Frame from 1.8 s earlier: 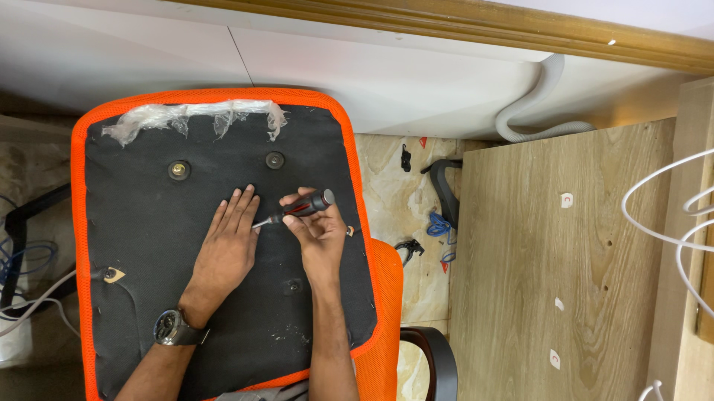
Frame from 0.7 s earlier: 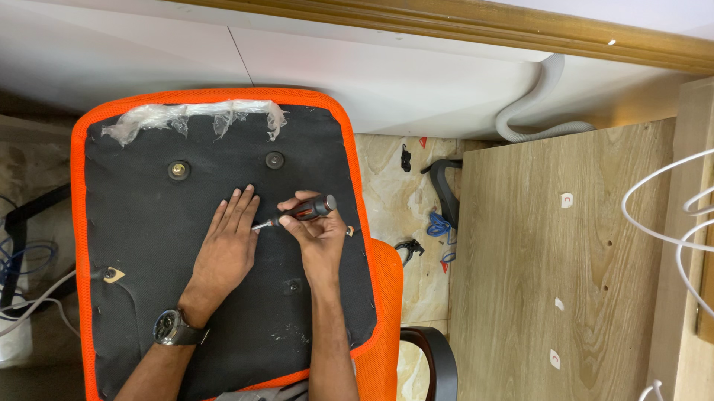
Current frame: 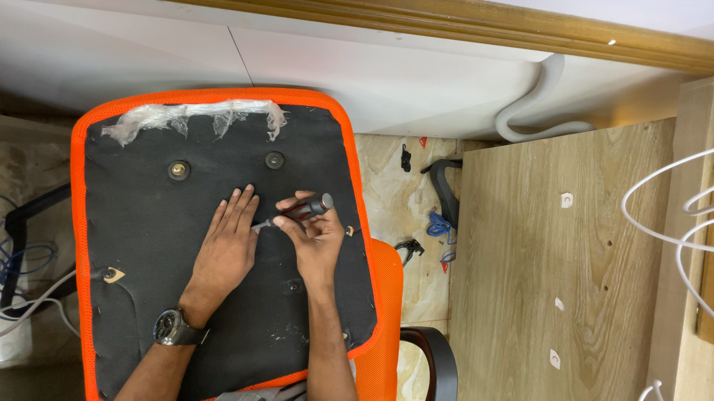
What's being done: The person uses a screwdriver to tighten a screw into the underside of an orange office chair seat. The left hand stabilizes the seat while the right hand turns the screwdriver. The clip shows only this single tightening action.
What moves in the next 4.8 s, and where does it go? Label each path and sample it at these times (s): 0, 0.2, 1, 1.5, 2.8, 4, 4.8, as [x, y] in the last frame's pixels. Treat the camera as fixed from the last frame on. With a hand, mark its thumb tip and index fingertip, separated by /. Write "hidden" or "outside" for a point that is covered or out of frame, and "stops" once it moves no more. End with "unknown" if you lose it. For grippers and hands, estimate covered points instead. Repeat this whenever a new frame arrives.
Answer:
black and red screwdriver: [298, 212] [302, 213] [303, 229] [305, 219] [290, 195] [291, 201] [296, 202]
right hand: [275, 218]/[296, 193] [279, 221]/[301, 197] [278, 231]/[311, 211] [286, 230]/[312, 207] [266, 203]/[286, 177] [268, 206]/[291, 187] [270, 204]/[300, 186]

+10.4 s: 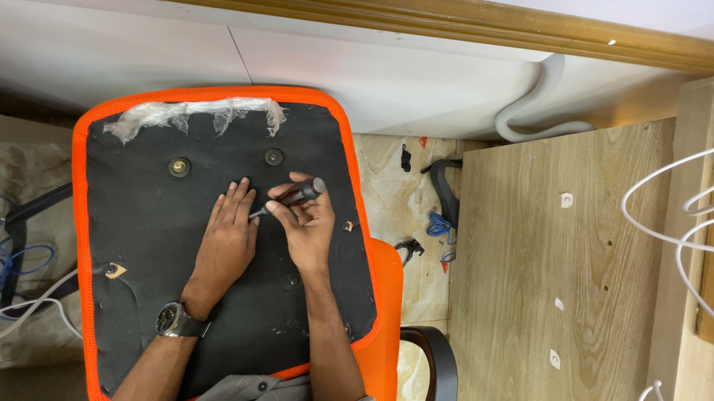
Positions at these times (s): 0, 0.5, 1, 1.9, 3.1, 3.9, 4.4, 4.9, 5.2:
black and red screwdriver: [292, 196] [292, 202] [293, 202] [290, 195] [297, 201] [295, 211] [299, 202] [288, 200] [288, 204]
left hand: [256, 218]/[251, 191] [257, 218]/[252, 191] [257, 219]/[251, 191] [257, 219]/[250, 192] [258, 219]/[251, 192] [256, 221]/[252, 192] [255, 221]/[250, 194] [256, 217]/[249, 213] [262, 220]/[260, 206]
right hand: [270, 204]/[290, 176] [269, 204]/[291, 186] [269, 204]/[289, 180] [274, 209]/[286, 180] [271, 203]/[295, 184] [261, 204]/[286, 191] [275, 201]/[300, 184] [265, 209]/[289, 182] [264, 208]/[292, 190]

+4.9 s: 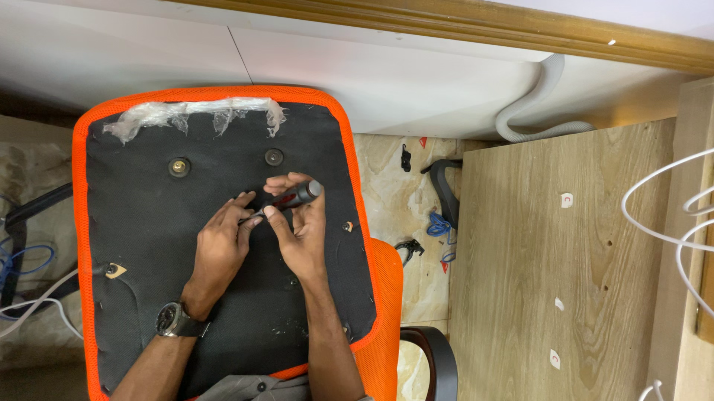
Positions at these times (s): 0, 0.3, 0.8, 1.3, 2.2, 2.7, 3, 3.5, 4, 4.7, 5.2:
black and red screwdriver: [288, 199] [288, 204] [262, 204] [251, 201] [293, 201] [296, 198] [296, 194] [299, 195] [294, 198] [292, 194] [299, 200]
left hand: [256, 216]/[249, 212] [261, 220]/[260, 205] [254, 216]/[261, 221] [242, 213]/[253, 223] [265, 220]/[246, 188] stops
right hand: [265, 208]/[289, 181] [263, 208]/[292, 189] [339, 195]/[317, 216] [279, 232]/[281, 231] [264, 200]/[287, 185] [265, 201]/[289, 179] [269, 197]/[291, 178] [274, 206]/[298, 179] [268, 203]/[292, 180] [268, 202]/[289, 179] [270, 204]/[299, 179]

